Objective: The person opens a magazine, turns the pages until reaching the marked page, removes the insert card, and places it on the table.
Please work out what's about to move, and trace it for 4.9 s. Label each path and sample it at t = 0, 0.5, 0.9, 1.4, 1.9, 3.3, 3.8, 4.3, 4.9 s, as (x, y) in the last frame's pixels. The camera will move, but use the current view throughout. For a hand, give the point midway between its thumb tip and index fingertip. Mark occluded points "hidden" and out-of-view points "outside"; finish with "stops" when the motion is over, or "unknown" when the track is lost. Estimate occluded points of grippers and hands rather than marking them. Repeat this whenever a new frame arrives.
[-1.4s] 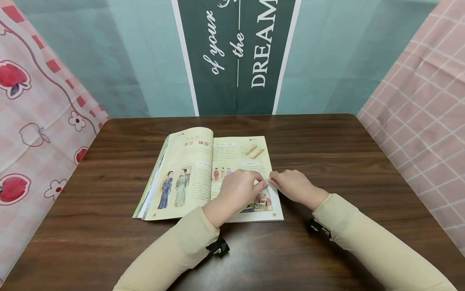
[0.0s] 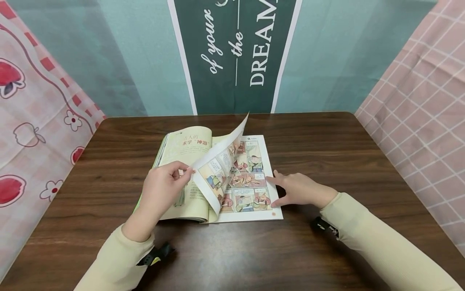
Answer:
left hand: (193, 172) (173, 176) (153, 179) (143, 193) (146, 203) (239, 184) (269, 181) (268, 181) (244, 169)
right hand: (275, 194) (275, 198) (275, 199) (275, 200) (272, 196) (276, 184) (277, 184) (275, 183) (275, 176)

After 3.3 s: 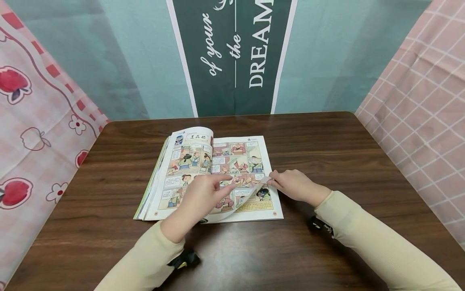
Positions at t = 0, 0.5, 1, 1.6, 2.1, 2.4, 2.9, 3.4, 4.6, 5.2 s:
left hand: (238, 184) (268, 180) (267, 180) (243, 169) (222, 167) (212, 166) (197, 165) (176, 169) (151, 188) (148, 195)
right hand: (276, 183) (276, 184) (274, 183) (275, 175) (273, 190) (274, 195) (274, 198) (274, 199) unknown

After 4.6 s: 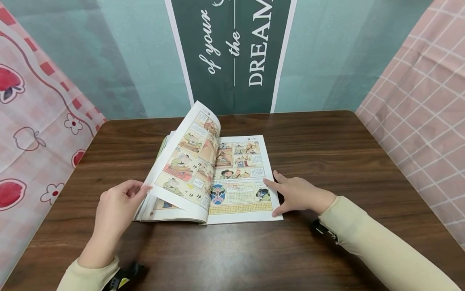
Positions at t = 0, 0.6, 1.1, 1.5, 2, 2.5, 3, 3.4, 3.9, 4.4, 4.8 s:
left hand: (147, 189) (145, 196) (143, 203) (143, 208) (143, 210) (142, 210) (142, 216) (169, 201) (233, 218) (234, 207) (248, 188)

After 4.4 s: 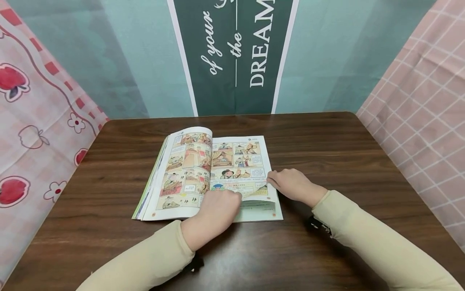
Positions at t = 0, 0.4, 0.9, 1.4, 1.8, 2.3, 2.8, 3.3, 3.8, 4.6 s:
left hand: (235, 206) (249, 188) (239, 186) (194, 187) (144, 189) (132, 196) (136, 202) (137, 203) (137, 207) (197, 195)
right hand: (276, 183) (281, 173) (276, 191) (277, 201) (277, 204) unknown

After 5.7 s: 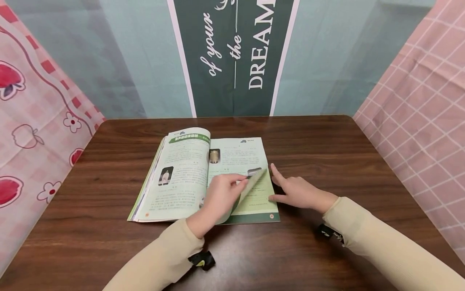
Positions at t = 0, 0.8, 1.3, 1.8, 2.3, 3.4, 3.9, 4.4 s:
left hand: (252, 181) (156, 199) (139, 210) (138, 210) (178, 199) (267, 189) (210, 179) (154, 197)
right hand: (275, 183) (274, 206) (273, 206) (273, 206) (273, 198) (274, 184) (274, 194) (274, 205)

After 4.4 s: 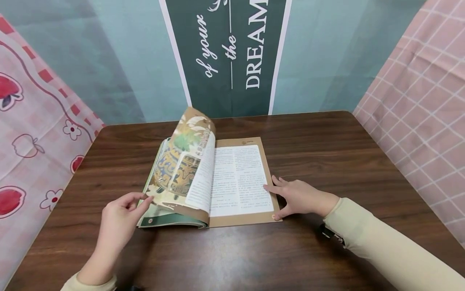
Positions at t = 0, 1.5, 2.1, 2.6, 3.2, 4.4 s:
left hand: (153, 201) (224, 195) (270, 193) (267, 186) (209, 172) (142, 220)
right hand: (274, 205) (276, 190) (274, 190) (272, 183) (274, 197) (271, 203)

